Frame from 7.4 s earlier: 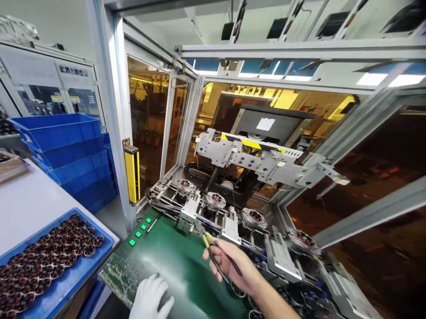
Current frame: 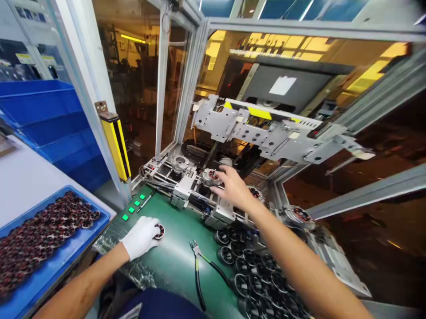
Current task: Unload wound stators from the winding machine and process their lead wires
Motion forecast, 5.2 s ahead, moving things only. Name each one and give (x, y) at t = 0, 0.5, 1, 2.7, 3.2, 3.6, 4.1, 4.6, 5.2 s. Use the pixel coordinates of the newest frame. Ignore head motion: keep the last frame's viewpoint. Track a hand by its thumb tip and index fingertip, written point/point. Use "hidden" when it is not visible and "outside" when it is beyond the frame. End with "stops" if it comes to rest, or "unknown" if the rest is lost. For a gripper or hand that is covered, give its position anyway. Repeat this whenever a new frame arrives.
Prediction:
copper-wound stator: (213, 177) (216, 173) (173, 234) (169, 236) stops
copper-wound stator: (255, 193) (255, 193) (255, 193) (236, 192) (147, 244) (157, 245) stops
copper-wound stator: (301, 215) (301, 215) (301, 215) (301, 215) hidden hidden hidden (168, 236) (163, 245)
unwound black stator core: hidden hidden hidden hidden hidden hidden (230, 251) (229, 250) (177, 252)
left hand: (156, 245)/(158, 237) (159, 249)/(156, 216) (158, 239)/(156, 215) (250, 213)/(250, 214) (144, 256)/(148, 253) (143, 261)/(154, 241) (176, 238)/(177, 222) (174, 247)/(176, 229) (179, 268)/(175, 236)
right hand: (213, 188)/(214, 176) (211, 175)/(219, 178) (176, 243)/(175, 242) (246, 247)/(245, 236) unknown

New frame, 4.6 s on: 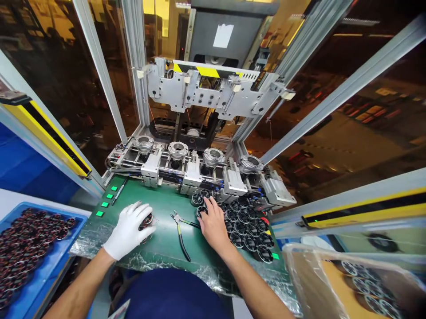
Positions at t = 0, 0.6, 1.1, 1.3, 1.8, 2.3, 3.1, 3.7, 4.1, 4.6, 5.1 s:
copper-wound stator: (146, 221) (143, 229) (141, 236) stops
unwound black stator core: (202, 213) (148, 232) (141, 138) (143, 144) (145, 146) (140, 148) (144, 140) stops
unwound black stator core: hidden hidden hidden hidden hidden hidden (225, 243) (185, 144) (176, 149) (179, 146) (179, 146)
left hand: (153, 228)/(152, 212) (157, 245)/(147, 218) (121, 241)/(115, 231) (123, 241)/(117, 230) (127, 241)/(121, 232) (125, 241)/(120, 232) (127, 231)/(122, 221) (125, 238)/(120, 227) (125, 242)/(126, 234) (126, 242)/(127, 235) (126, 233)/(121, 224)
right hand: (201, 218)/(198, 218) (152, 234)/(152, 240) (139, 143)/(141, 142) (142, 147)/(143, 146) (144, 149)/(145, 148) (143, 154)/(140, 149) (216, 237)/(217, 231) (187, 148)/(186, 149) (178, 151)/(177, 151) (179, 156)/(176, 152) (193, 174)/(190, 163)

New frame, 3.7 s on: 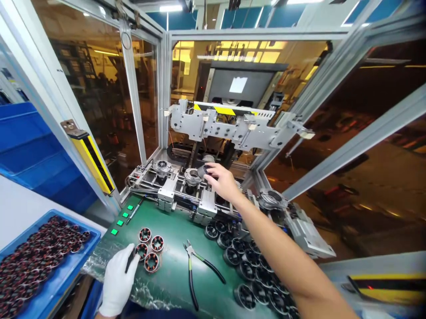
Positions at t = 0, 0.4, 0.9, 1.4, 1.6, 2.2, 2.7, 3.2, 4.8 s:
unwound black stator core: (204, 171) (194, 174) (196, 170) stops
unwound black stator core: (246, 296) (246, 296) (246, 296) (246, 296) (246, 296) (240, 288) (237, 279) (242, 195) (236, 181)
left hand: (137, 259)/(133, 246) (136, 263)/(137, 254) (137, 264)/(138, 256) (138, 254)/(135, 243) (140, 252)/(137, 241) (141, 251)/(137, 240) (141, 251)/(137, 240) (136, 257)/(134, 245) (140, 251)/(137, 240)
right hand: (205, 175)/(204, 175) (195, 176)/(195, 175) (196, 181)/(194, 176) (210, 202)/(208, 190) (246, 270)/(245, 264) (237, 295)/(242, 294) (233, 281)/(235, 281) (246, 203)/(243, 202) (259, 265)/(258, 260)

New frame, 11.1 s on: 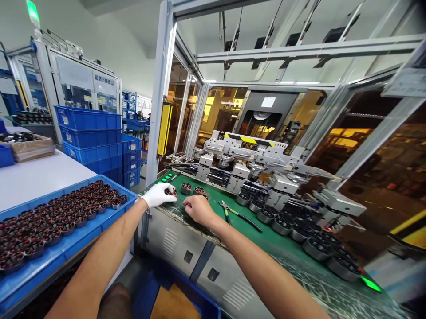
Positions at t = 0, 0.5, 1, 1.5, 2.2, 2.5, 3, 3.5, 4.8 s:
copper-wound stator: (198, 191) (198, 191) (198, 191) (198, 191) (198, 191) (198, 191) (198, 191) (203, 183) hidden
copper-wound stator: (204, 196) (203, 198) (204, 198) (206, 198) (198, 194) (189, 193) (189, 192) (190, 194) hidden
left hand: (177, 199)/(172, 194) (189, 189)/(187, 178) (188, 200)/(186, 191) (187, 202)/(186, 192) (204, 205)/(199, 198) (199, 201)/(192, 196) (199, 200)/(192, 196) (209, 192)/(205, 188) outside
right hand: (181, 205)/(184, 205) (196, 202)/(198, 195) (195, 203)/(196, 198) (196, 210)/(198, 210) (220, 192)/(222, 194) (200, 201)/(203, 202) (212, 197)/(214, 198) (210, 195)/(212, 196) unknown

